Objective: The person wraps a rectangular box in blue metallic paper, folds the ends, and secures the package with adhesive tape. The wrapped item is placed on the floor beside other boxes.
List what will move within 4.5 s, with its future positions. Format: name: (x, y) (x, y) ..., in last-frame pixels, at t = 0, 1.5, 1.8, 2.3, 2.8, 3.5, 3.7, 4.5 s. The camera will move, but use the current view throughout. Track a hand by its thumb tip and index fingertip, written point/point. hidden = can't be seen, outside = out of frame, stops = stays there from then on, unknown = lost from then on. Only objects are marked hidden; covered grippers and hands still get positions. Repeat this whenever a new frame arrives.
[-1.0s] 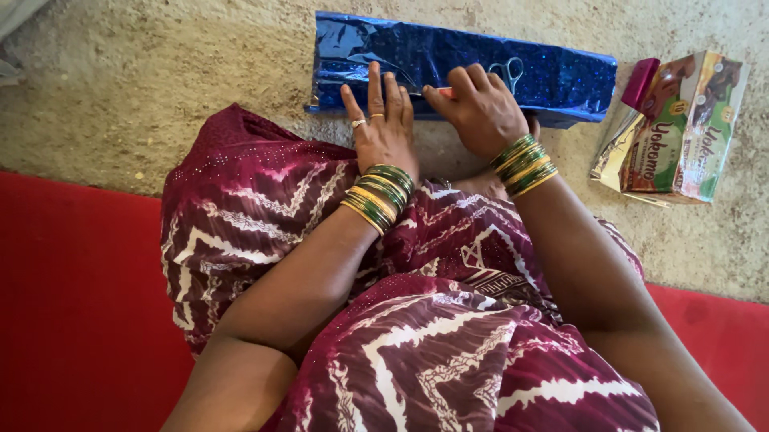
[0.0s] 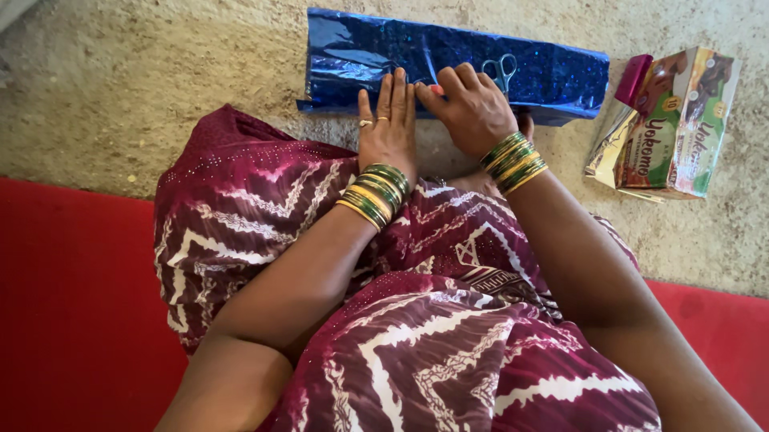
small white and pink glue tube: (437, 90) (465, 88) (459, 91) (465, 90) (465, 90) (459, 87) stops
left hand: (404, 134)/(409, 79) (410, 134)/(424, 78) (410, 135)/(424, 77) (412, 134)/(423, 79) (414, 134)/(425, 78) (422, 153)/(415, 79) (418, 150)/(401, 73) (426, 137)/(433, 77)
right hand: (436, 105)/(422, 87) (464, 104)/(445, 86) (468, 99)/(458, 87) (467, 98)/(443, 89) (464, 98)/(446, 90) (464, 103)/(441, 87) (461, 103)/(439, 85) (467, 96)/(457, 84)

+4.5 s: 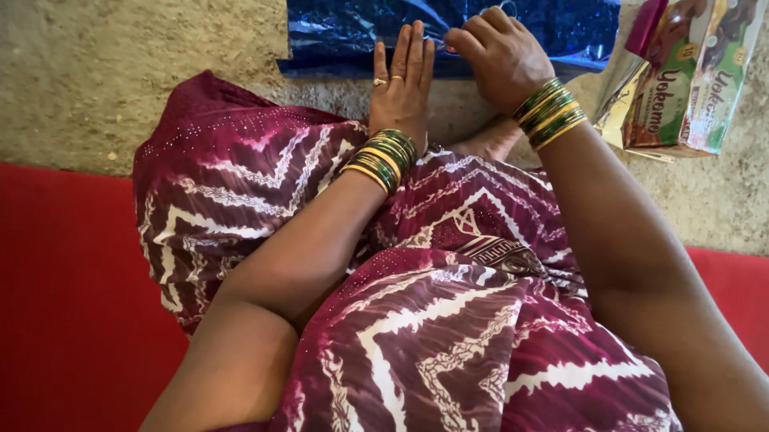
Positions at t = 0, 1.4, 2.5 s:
small white and pink glue tube: (453, 47) (474, 45) (470, 41)
left hand: (422, 103)/(428, 34) (414, 101)/(441, 35) (432, 97)/(449, 26)

